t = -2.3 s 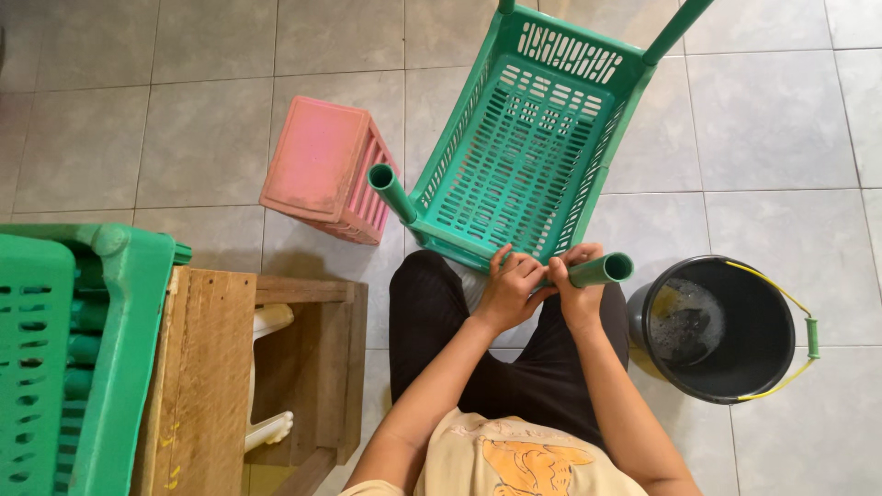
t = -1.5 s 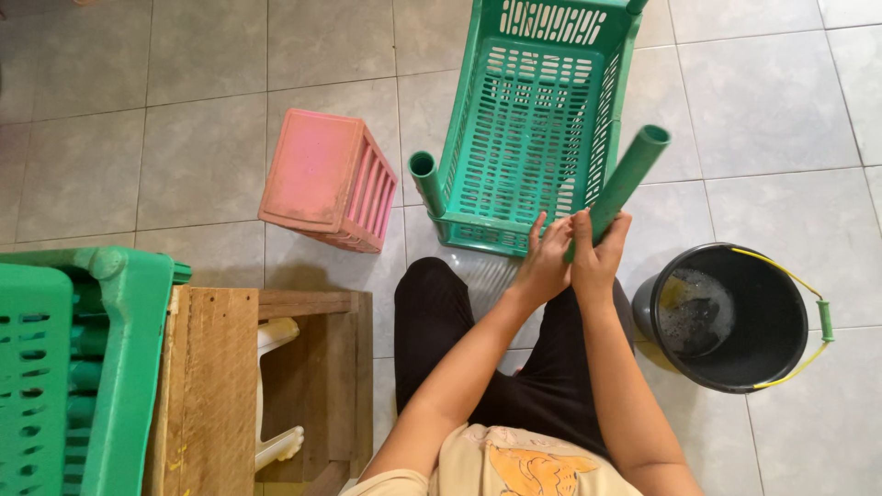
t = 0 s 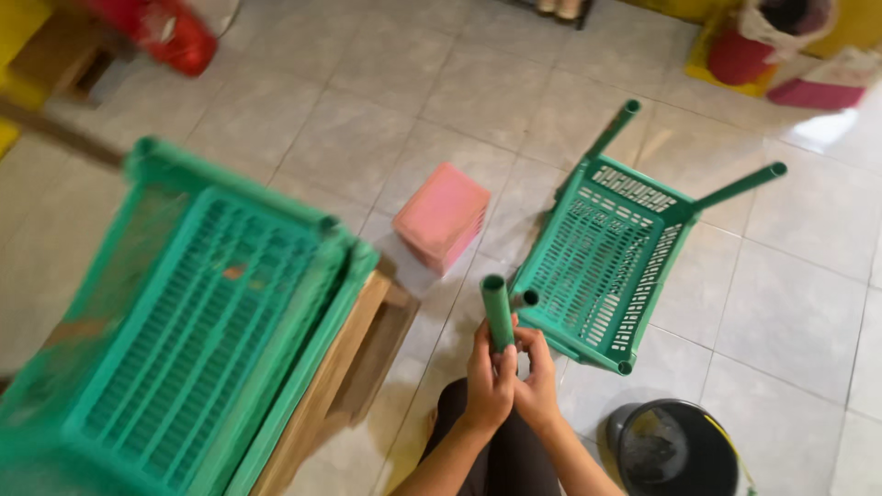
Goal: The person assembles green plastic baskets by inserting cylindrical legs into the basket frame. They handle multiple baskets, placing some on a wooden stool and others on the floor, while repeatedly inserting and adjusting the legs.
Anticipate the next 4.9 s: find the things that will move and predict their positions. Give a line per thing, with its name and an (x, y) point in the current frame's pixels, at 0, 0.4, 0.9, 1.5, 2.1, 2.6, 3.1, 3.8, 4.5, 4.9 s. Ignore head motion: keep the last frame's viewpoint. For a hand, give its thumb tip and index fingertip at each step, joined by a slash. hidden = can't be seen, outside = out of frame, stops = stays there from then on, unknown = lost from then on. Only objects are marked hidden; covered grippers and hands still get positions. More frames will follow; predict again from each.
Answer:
green plastic basket rack: (601, 265) (601, 265) (601, 265) (601, 265) (601, 265) (601, 265) (630, 239) (629, 230) stops
green cylindrical leg: (499, 314) (359, 288) (245, 233) (266, 218) (151, 399) stops
green cylindrical leg: (524, 299) (524, 299) (524, 299) (524, 299) (524, 299) (572, 272) (557, 278) (439, 170) (127, 352) (96, 344)
left hand: (511, 346)/(499, 316) (298, 277)/(269, 255) (162, 217)/(144, 221) (230, 199)/(238, 188) (548, 223)/(549, 212) (563, 269)/(561, 252) (558, 264)/(560, 254) (462, 197)/(440, 181) (19, 376)/(130, 362) (26, 342)/(101, 334)
right hand: (496, 358)/(507, 333) (336, 340)/(353, 286) (177, 242)/(191, 196) (205, 196)/(191, 167) (622, 290)/(618, 286) (559, 267)/(581, 255) (551, 266)/(556, 256) (464, 220)/(461, 150) (123, 369)/(122, 319) (117, 368)/(118, 340)

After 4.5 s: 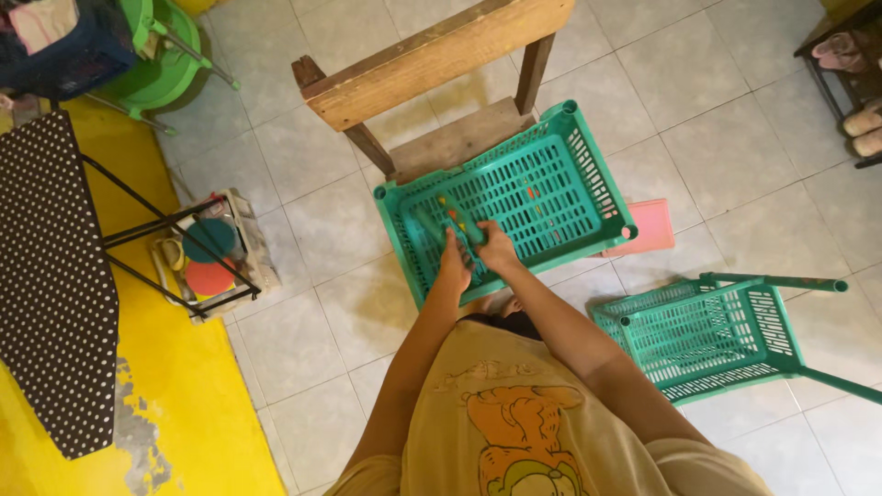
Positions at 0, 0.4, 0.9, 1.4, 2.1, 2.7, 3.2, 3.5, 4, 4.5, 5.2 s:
green plastic basket rack: (696, 338) (696, 338) (696, 338) (696, 338) (683, 343) (688, 359) (685, 352) (688, 357) (684, 359) (670, 358) (670, 358)
green cylindrical leg: (462, 223) (457, 217) (434, 239) stops
green cylindrical leg: (841, 384) (841, 384) (841, 384) (841, 384) (841, 384) (841, 384) (663, 450) (622, 385) (660, 393) (650, 371) (449, 234)
left hand: (447, 221)/(463, 231) (470, 222)/(478, 226) (648, 339)/(649, 326) (654, 408)/(651, 397) (631, 356)/(629, 336) (637, 367)/(629, 357) (660, 335)/(656, 319) (630, 365)/(624, 358) (637, 356)/(632, 352) (636, 394)/(639, 376) (457, 265)/(457, 252)
right hand: (475, 244)/(482, 219) (478, 247)/(479, 230) (637, 334)/(634, 325) (667, 426)/(667, 418) (627, 404)/(636, 396) (707, 455)/(727, 494) (661, 434)/(667, 443) (623, 385)/(636, 380) (640, 384)/(650, 390) (622, 396)/(642, 389) (459, 279)/(473, 259)

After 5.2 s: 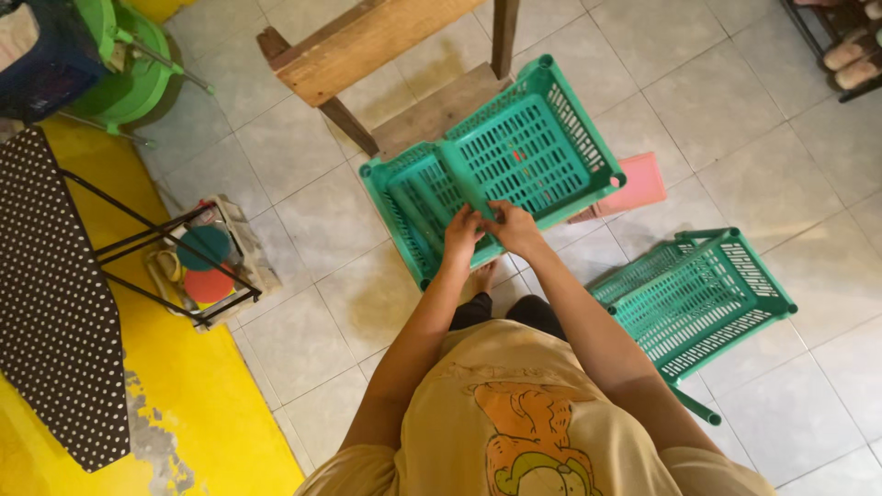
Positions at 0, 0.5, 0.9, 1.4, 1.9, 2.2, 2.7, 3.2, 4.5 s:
green plastic basket rack: (692, 303) (692, 303) (692, 303) (692, 303) (692, 303) (692, 303) (679, 305) (667, 304) (643, 309)
green cylindrical leg: (466, 182) (460, 198) (463, 195) (421, 214) stops
green cylindrical leg: (695, 405) (695, 405) (695, 405) (695, 405) (695, 405) (695, 405) (644, 381) (645, 376) (419, 206)
left hand: (477, 212)/(475, 201) (477, 203)/(479, 202) (495, 198)/(492, 189) (669, 324)/(674, 314) (678, 413)/(679, 407) (658, 401)/(668, 393) (637, 378)/(650, 368) (639, 370)/(654, 368) (406, 223)/(423, 221)
right hand: (481, 225)/(494, 205) (479, 224)/(484, 204) (492, 208)/(493, 195) (674, 323)/(680, 317) (692, 418)/(691, 416) (679, 403)/(704, 421) (646, 374)/(658, 375) (648, 381)/(661, 381) (422, 242)/(433, 222)

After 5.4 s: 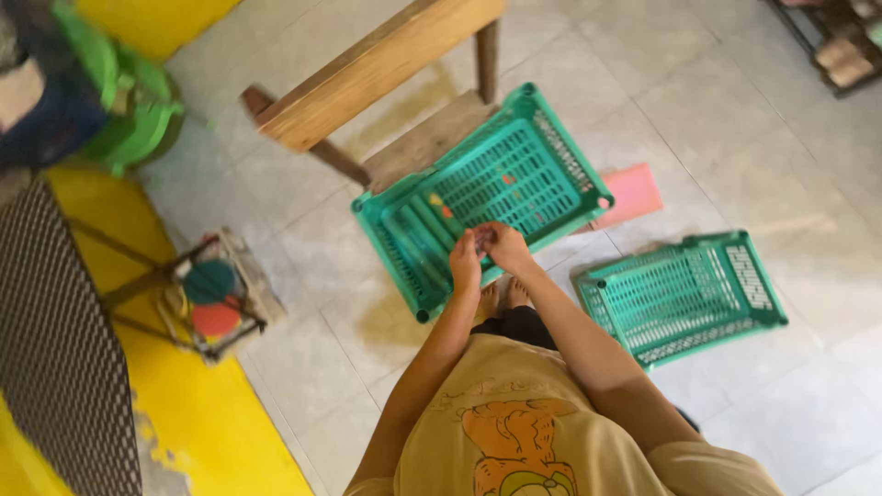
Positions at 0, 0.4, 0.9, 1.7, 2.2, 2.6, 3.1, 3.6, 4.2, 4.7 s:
green plastic basket rack: (682, 299) (682, 299) (682, 299) (652, 301) (664, 297) (665, 300) (666, 297) (664, 295) (666, 292) (666, 286)
left hand: (467, 229)/(482, 226) (643, 309)/(647, 312) (683, 411)/(681, 413) (608, 382)/(615, 376) (617, 391)/(611, 382) (616, 399)/(617, 390) (628, 410)/(648, 404) (625, 407)/(639, 406) (620, 386)/(614, 382) (617, 386)/(615, 380)
right hand: (484, 243)/(480, 232) (641, 325)/(645, 314) (690, 440)/(692, 432) (615, 390)/(630, 389) (622, 396)/(634, 397) (625, 396)/(645, 405) (621, 394)/(634, 397) stops

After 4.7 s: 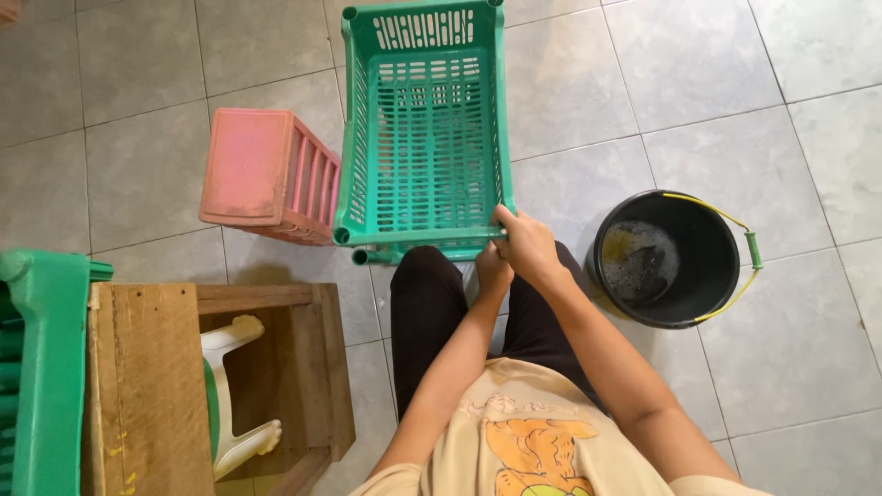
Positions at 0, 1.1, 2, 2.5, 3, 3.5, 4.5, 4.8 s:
green plastic basket rack: (423, 127) (445, 122) (444, 129) (424, 131) (441, 129) (450, 141) (425, 150) (441, 154)
left hand: (513, 241)/(508, 239) (385, 234)/(373, 227) (456, 235)/(422, 228) (407, 263)/(388, 252) (390, 243)/(388, 237) (348, 234)/(326, 231) (515, 277)/(491, 251) (505, 283)/(490, 258)
right hand: (495, 239)/(497, 221) (515, 223)/(519, 199) (482, 256)/(501, 247) (498, 193)/(499, 153) (484, 191)/(488, 165) (540, 204)/(554, 196) (498, 262)/(524, 268) (495, 272)/(521, 280)

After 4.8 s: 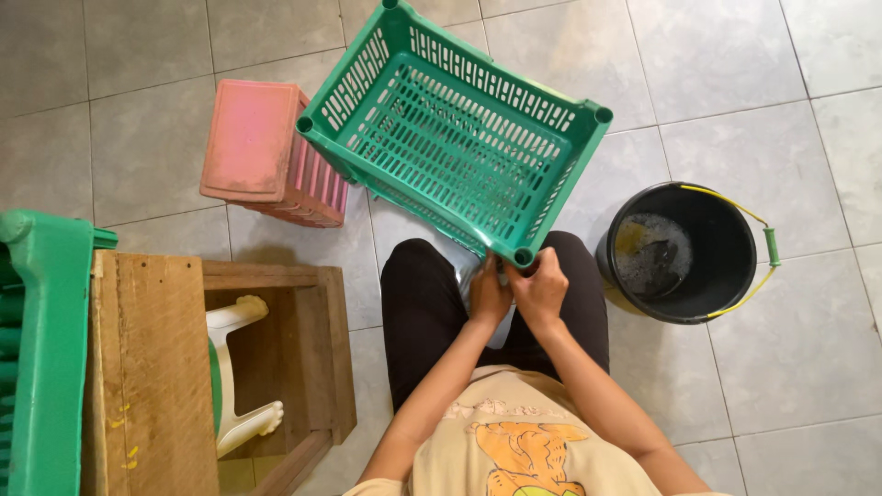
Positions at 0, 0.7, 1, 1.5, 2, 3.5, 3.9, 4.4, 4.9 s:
green plastic basket rack: (455, 135) (455, 123) (453, 127) (452, 120) (455, 116) (456, 115) (453, 113) (456, 122) (456, 123)
left hand: (515, 267)/(501, 243) (466, 250)/(456, 243) (468, 253)/(455, 247) (466, 248)/(450, 239) (459, 246)/(434, 223) (542, 236)/(519, 226) (538, 236)/(514, 226) (520, 256)/(508, 248) (518, 246)/(511, 256)
right hand: (506, 256)/(533, 264) (447, 247)/(471, 245) (445, 253)/(472, 249) (438, 245)/(439, 217) (490, 225)/(499, 202) (528, 237)/(537, 216) (521, 239)/(530, 222) (519, 246)/(548, 219) (514, 247)/(521, 230)

